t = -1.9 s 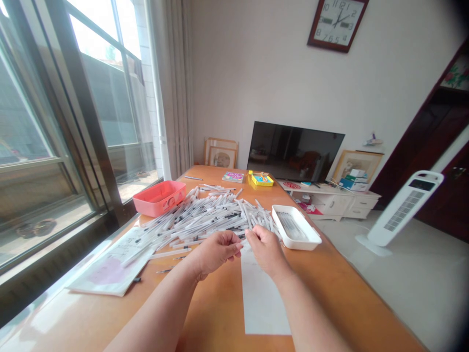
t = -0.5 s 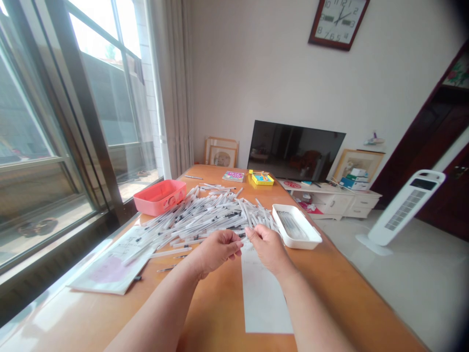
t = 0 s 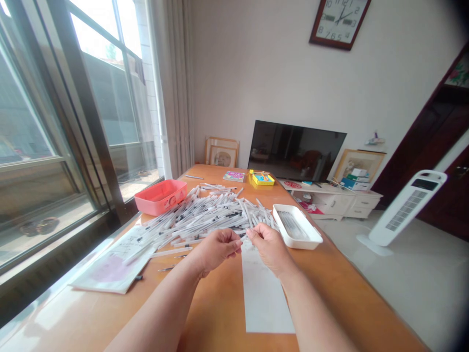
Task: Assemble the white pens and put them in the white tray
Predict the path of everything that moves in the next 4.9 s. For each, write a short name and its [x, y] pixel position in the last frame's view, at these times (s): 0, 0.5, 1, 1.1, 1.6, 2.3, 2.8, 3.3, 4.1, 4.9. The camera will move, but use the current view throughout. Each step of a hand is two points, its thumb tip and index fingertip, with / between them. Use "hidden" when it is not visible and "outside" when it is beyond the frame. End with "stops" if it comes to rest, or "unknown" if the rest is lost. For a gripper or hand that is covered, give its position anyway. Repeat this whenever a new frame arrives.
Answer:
white pen: [239, 241] [241, 241] [241, 240] [241, 240] [242, 239] [242, 239] [235, 233] [222, 233] [223, 234] [228, 233]
left hand: [245, 243]/[240, 249] [245, 237]/[243, 249] [247, 241]/[241, 245] [245, 238]/[244, 247] [248, 241]/[240, 246] [244, 243]/[237, 248] [238, 233]/[233, 240] [231, 223]/[227, 231] [217, 216]/[212, 223] [223, 217]/[216, 225]
right hand: [249, 230]/[254, 240] [251, 228]/[248, 231] [250, 228]/[250, 235] [252, 227]/[251, 234] [253, 227]/[253, 233] [252, 227]/[254, 234] [258, 233]/[255, 234] [259, 253]/[253, 248] [237, 240]/[235, 242] [234, 242]/[235, 239]

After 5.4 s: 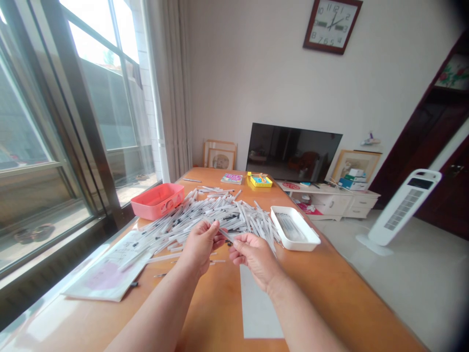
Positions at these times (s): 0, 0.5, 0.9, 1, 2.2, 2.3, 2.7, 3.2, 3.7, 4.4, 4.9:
white pen: [226, 236] [228, 235] [230, 234] [230, 233] [295, 222] [294, 222] hidden hidden hidden hidden hidden
thin pen refill: hidden hidden hidden hidden hidden hidden hidden hidden [210, 264] [227, 250] [266, 227]
left hand: [223, 221]/[218, 230] [224, 221]/[220, 229] [224, 222]/[222, 227] [224, 221]/[222, 225] [221, 219]/[218, 222] [221, 218]/[218, 222] [220, 218]/[216, 221] [206, 215]/[204, 216] [185, 211]/[182, 211] [192, 213]/[189, 215] [212, 226]/[210, 219]
right hand: [234, 240]/[234, 243] [235, 238]/[234, 242] [238, 235]/[236, 241] [239, 236]/[236, 243] [308, 232]/[307, 228] [307, 232]/[306, 228] [305, 225]/[304, 223] [257, 235]/[253, 236] [227, 261]/[225, 261] [241, 253]/[240, 254] [261, 230]/[260, 224]

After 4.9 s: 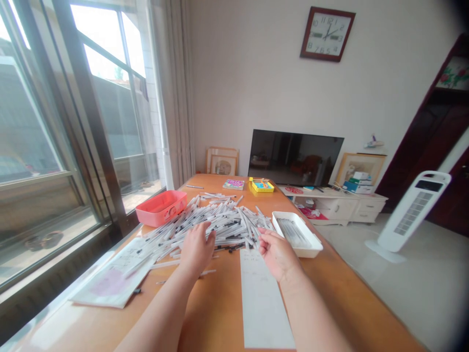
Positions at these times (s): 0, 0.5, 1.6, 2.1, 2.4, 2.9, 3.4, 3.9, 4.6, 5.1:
thin pen refill: [267, 233] [266, 232] [270, 234] [271, 235] [271, 235] [271, 236] [270, 234] [266, 233] [265, 238] [241, 240]
white pen: hidden hidden hidden hidden hidden [207, 236] [206, 232] [208, 242] [217, 242] [229, 245]
left hand: [214, 232]/[212, 226] [220, 245]/[218, 234] [206, 241]/[209, 237] [214, 247]/[217, 245] [213, 245]/[214, 246] [215, 234]/[213, 234] [212, 224]/[209, 224] [211, 223]/[213, 217] [224, 237]/[223, 236] [234, 245]/[234, 246]
right hand: [261, 237]/[260, 230] [260, 237]/[260, 231] [260, 234]/[262, 232] [260, 235]/[262, 232] [260, 235]/[262, 232] [259, 234]/[262, 233] [260, 233]/[262, 231] [265, 229]/[266, 226] [267, 229]/[271, 225] [246, 237]/[247, 240]

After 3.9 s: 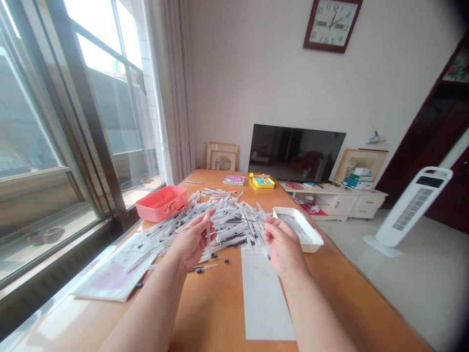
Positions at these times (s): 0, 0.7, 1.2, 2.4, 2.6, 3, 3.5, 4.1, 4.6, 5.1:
thin pen refill: [267, 228] [266, 233] [242, 235] hidden hidden hidden hidden hidden hidden hidden
white pen: [209, 237] [218, 237] [230, 240] [229, 236] [231, 236] [234, 237] [233, 239] [235, 243] stops
left hand: [212, 218]/[214, 212] [225, 232]/[224, 231] [235, 240]/[235, 241] [232, 235]/[231, 236] [235, 237]/[233, 238] [237, 239]/[236, 241] [237, 239]/[236, 243] [239, 245]/[237, 250] stops
right hand: [266, 224]/[267, 221] [268, 224]/[272, 221] [247, 232]/[248, 235] [242, 233]/[242, 236] [246, 229]/[245, 231] [243, 232]/[242, 233] [241, 233]/[240, 236] [241, 235]/[246, 248] [244, 234]/[245, 246] [245, 232]/[247, 248]

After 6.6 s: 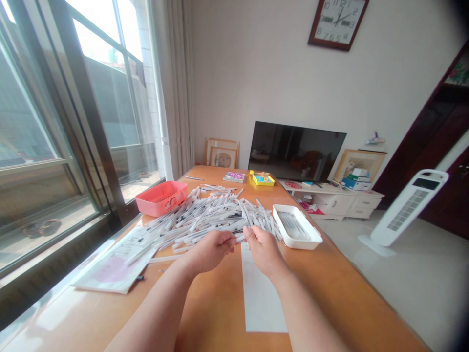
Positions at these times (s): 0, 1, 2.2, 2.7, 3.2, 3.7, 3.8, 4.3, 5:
white pen: [236, 241] [205, 224] [221, 228] [222, 229] [227, 229] [229, 230] stops
left hand: [236, 242]/[236, 251] [214, 213]/[210, 218] [209, 214]/[204, 218] [213, 213]/[207, 220] [220, 216]/[213, 225] [224, 218]/[216, 225] [224, 218]/[217, 225] [226, 218]/[218, 224] [224, 218]/[220, 222]
right hand: [247, 229]/[251, 244] [258, 230]/[256, 229] [236, 237]/[236, 237] [231, 238]/[232, 240] [236, 235]/[238, 237] [240, 232]/[241, 235] [241, 232]/[241, 235] [241, 232]/[242, 235] [240, 232]/[238, 240]

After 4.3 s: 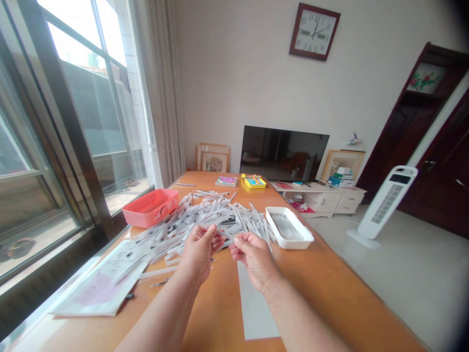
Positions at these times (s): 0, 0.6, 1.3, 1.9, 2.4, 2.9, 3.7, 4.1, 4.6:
white pen: [227, 236] [225, 238] [279, 212] [293, 224] hidden hidden hidden hidden hidden
left hand: [220, 225]/[212, 232] [218, 225]/[213, 229] [212, 222]/[209, 223] [208, 221]/[205, 222] [206, 221]/[201, 222] [198, 220]/[195, 221] [191, 219]/[188, 220] stops
right hand: [235, 239]/[237, 241] [235, 238]/[232, 246] [284, 220]/[284, 223] [302, 230]/[301, 229] [299, 224]/[299, 226] [248, 238]/[245, 237] [229, 249]/[223, 246] [244, 243]/[240, 241] [238, 235]/[232, 230]

